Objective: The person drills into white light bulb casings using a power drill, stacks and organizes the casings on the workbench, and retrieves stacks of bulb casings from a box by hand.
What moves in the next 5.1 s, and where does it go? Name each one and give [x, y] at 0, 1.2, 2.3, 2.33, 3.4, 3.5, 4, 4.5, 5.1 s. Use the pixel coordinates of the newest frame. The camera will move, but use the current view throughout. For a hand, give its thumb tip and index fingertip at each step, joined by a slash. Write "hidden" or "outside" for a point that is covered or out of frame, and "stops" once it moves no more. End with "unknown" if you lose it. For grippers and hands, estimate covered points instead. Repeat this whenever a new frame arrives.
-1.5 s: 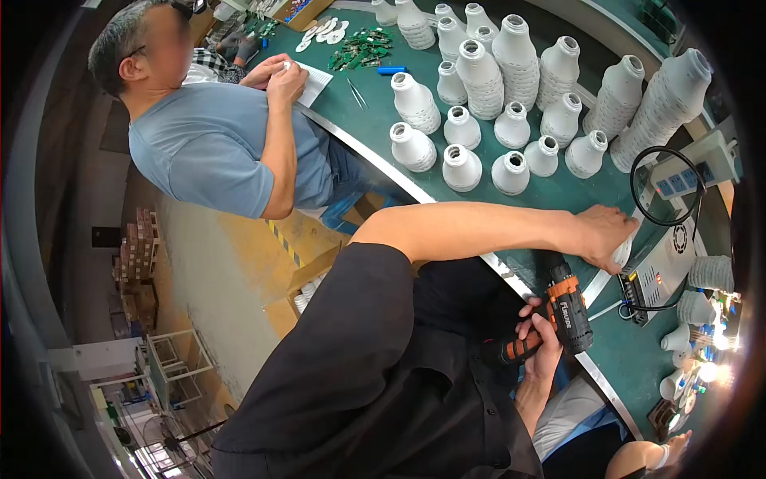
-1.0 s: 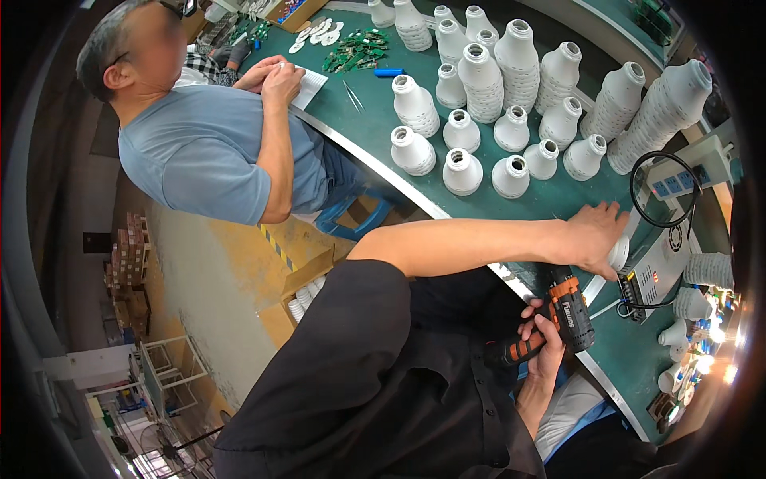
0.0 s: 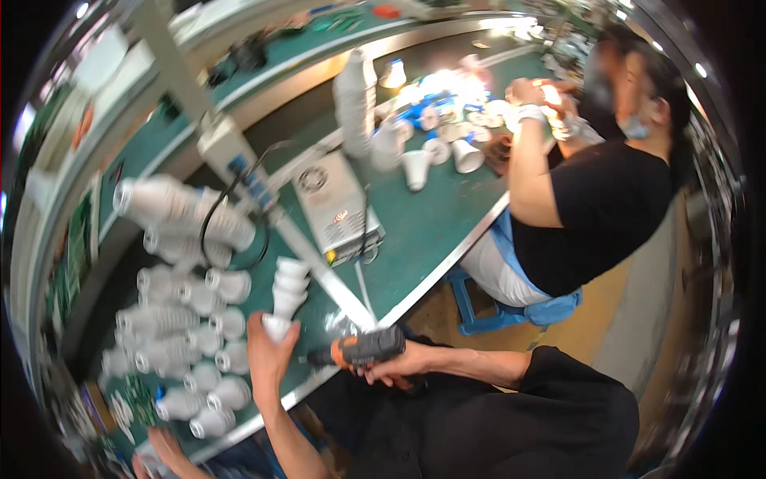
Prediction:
black and orange cordless drill: [363, 348] [484, 267] [395, 401] [397, 401] [369, 427] [355, 425] [381, 423] [399, 421] [401, 419]
white bulb casing: [275, 327] [275, 361] [288, 408] [289, 408] [290, 430] [280, 422] [286, 415] stops
left hand: [296, 328]/[264, 316] [293, 365]/[263, 346] [259, 417]/[275, 383] [259, 418]/[274, 384] [272, 447]/[265, 416] [271, 433]/[266, 411] [264, 432]/[264, 393] [260, 427]/[268, 390] [260, 426]/[270, 389]
right hand: [369, 378]/[357, 370] [475, 322]/[446, 298] [404, 417]/[396, 412] [406, 417]/[396, 413] [402, 441]/[381, 425] [387, 439]/[373, 425] [400, 432]/[385, 419] [404, 430]/[390, 421] [403, 427]/[395, 419]

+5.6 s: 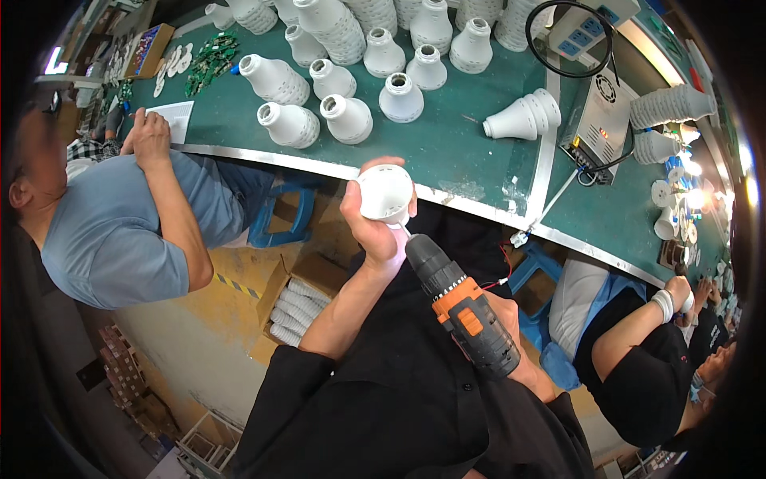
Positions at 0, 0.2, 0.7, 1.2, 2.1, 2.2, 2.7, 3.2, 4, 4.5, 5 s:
black and orange cordless drill: [463, 311] [461, 313] [461, 313] [461, 312] [459, 308] [458, 310] [457, 305] [459, 307] [459, 308] [471, 310] [485, 295]
white bulb casing: [385, 195] [380, 195] [381, 195] [383, 196] [385, 198] [385, 200] [389, 202] [388, 198] [383, 193] [368, 182] [361, 180]
left hand: [346, 183]/[398, 163] [341, 182]/[394, 159] [341, 184]/[395, 161] [344, 185]/[396, 161] [346, 186]/[396, 166] [345, 189]/[395, 166] [350, 190]/[401, 170] [349, 185]/[402, 165] [344, 179]/[397, 159] [326, 166]/[383, 146] [377, 178]/[372, 141]
right hand: [455, 324]/[460, 312] [453, 324]/[457, 311] [453, 324]/[461, 313] [453, 322]/[459, 310] [451, 320]/[457, 306] [451, 322]/[456, 309] [450, 319]/[454, 304] [452, 319]/[461, 310] [454, 321]/[463, 311] [463, 323]/[469, 312] [468, 309]/[475, 300]

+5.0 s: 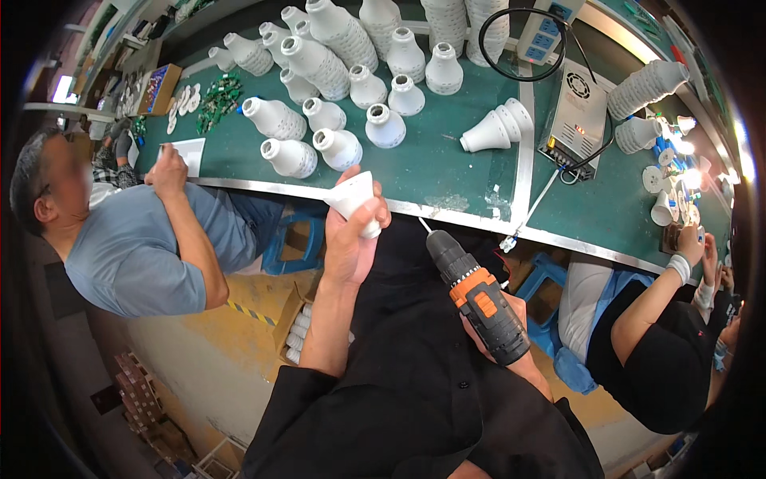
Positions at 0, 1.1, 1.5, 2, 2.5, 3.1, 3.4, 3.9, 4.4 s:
black and orange cordless drill: [480, 299] [484, 293] [480, 291] [472, 294] [452, 289] [482, 309] [485, 309] [483, 309] [480, 305]
white bulb casing: [486, 134] [486, 134] [500, 139] [444, 156] [388, 190] [419, 196] [410, 201] stops
left hand: [367, 198]/[364, 167] [488, 153]/[480, 88] [498, 157]/[501, 120] [429, 174]/[448, 123] [371, 171]/[395, 160] [389, 172]/[427, 166] [398, 177]/[420, 169] [411, 180]/[421, 172] [392, 174]/[417, 174]

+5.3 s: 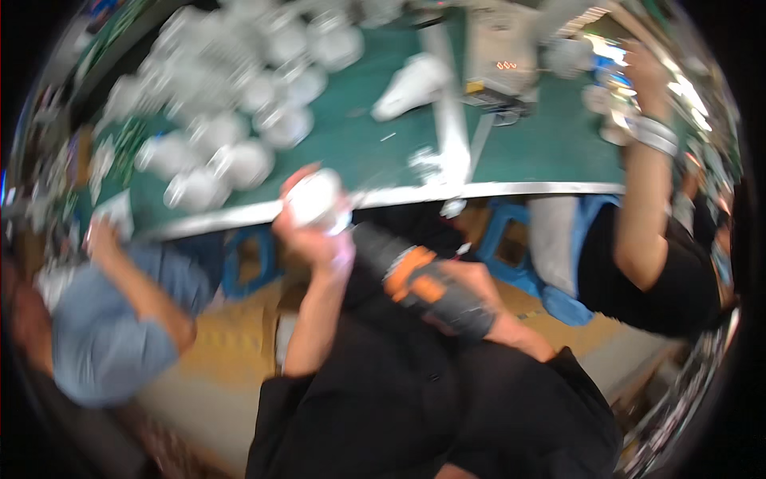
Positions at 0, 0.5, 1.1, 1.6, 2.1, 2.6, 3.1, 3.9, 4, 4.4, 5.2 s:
black and orange cordless drill: [421, 283] [420, 274] [438, 247] [385, 283] [404, 288] [426, 291] [422, 290] stops
white bulb casing: [318, 200] [320, 198] [318, 205] [290, 225] [307, 213] [318, 209] [314, 210] [312, 210] [313, 211] [314, 213] [315, 218]
left hand: [277, 203]/[307, 167] [283, 199]/[310, 173] [289, 206]/[315, 178] [260, 228]/[274, 196] [272, 211]/[297, 177] [282, 208]/[313, 176] [277, 209]/[309, 178] [274, 209]/[307, 177] [274, 210]/[307, 177] [275, 213]/[310, 179] [278, 217]/[312, 184]
right hand: [423, 306]/[425, 289] [418, 304]/[412, 282] [434, 280]/[432, 262] [401, 312]/[391, 285] [416, 313]/[413, 293] [423, 310]/[420, 294] stops

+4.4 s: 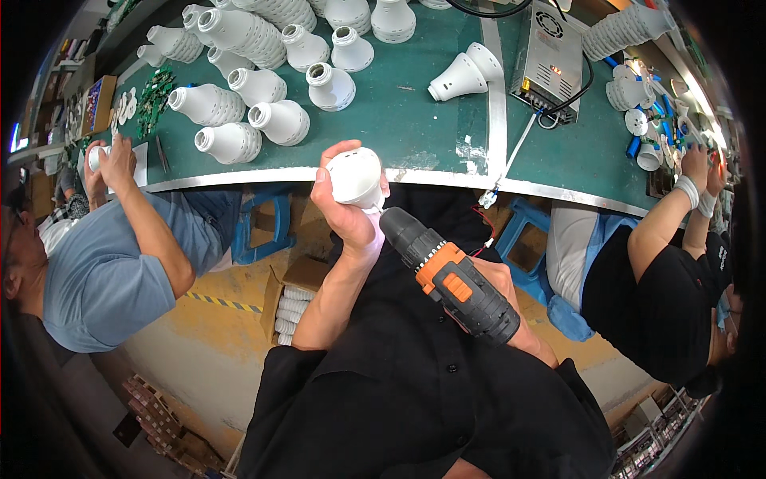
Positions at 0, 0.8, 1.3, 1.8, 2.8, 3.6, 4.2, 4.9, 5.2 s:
black and orange cordless drill: [449, 277] [447, 275] [445, 274] [445, 278] [445, 280] [465, 270] [472, 257] [467, 264] [473, 255]
white bulb casing: [357, 178] [358, 184] [361, 184] [354, 184] [352, 180] [319, 167] [317, 49] [301, 43] [301, 43]
left hand: [316, 172]/[358, 143] [318, 176]/[359, 148] [323, 176]/[362, 149] [314, 172]/[354, 148] [311, 170]/[352, 144] [264, 142]/[319, 112] [321, 31]/[314, 34] [472, 103]/[455, 46] [454, 116]/[452, 66]
right hand: [447, 295]/[455, 284] [445, 296]/[451, 281] [444, 294]/[452, 282] [442, 296]/[450, 284] [444, 300]/[451, 287] [457, 287]/[462, 275] [460, 280]/[465, 270] [459, 283]/[459, 270] [462, 281]/[465, 272]

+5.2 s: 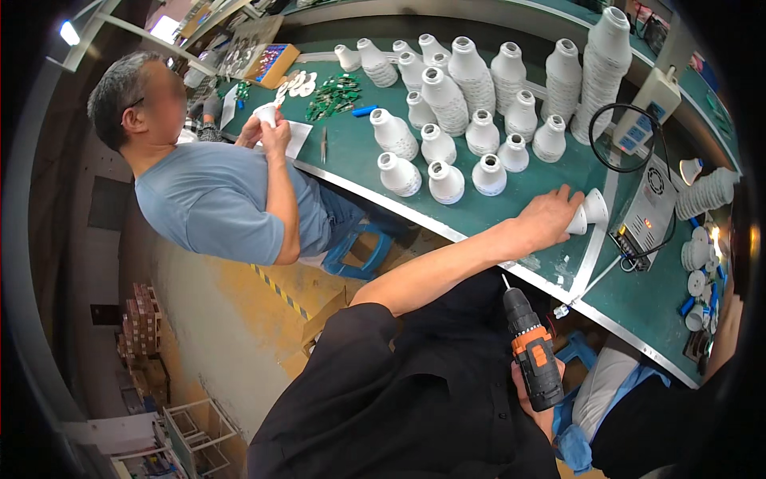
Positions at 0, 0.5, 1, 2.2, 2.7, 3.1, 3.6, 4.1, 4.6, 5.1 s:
black and orange cordless drill: [533, 348] [540, 347] [526, 355] [525, 349] [529, 348] [512, 353] [511, 352] [508, 350] [494, 341] [506, 349]
white bulb casing: [572, 217] [499, 233] [466, 255] [479, 253] [490, 244] [481, 244] [481, 245] [483, 247] [471, 245] [486, 249]
left hand: [563, 236]/[578, 196] [504, 232]/[504, 200] [442, 225]/[477, 225] [453, 233]/[489, 230] [462, 227]/[496, 223] [456, 227]/[491, 221] [456, 228]/[491, 221] [455, 228]/[488, 217] [446, 220]/[478, 212] [456, 229]/[492, 219]
right hand: [514, 366]/[520, 359] [518, 363]/[528, 353] [510, 367]/[518, 356] [509, 364]/[514, 355] [509, 361]/[513, 347] [503, 366]/[512, 355] [503, 367]/[510, 356] [500, 367]/[507, 352] [494, 361]/[506, 354] [498, 367]/[508, 354]

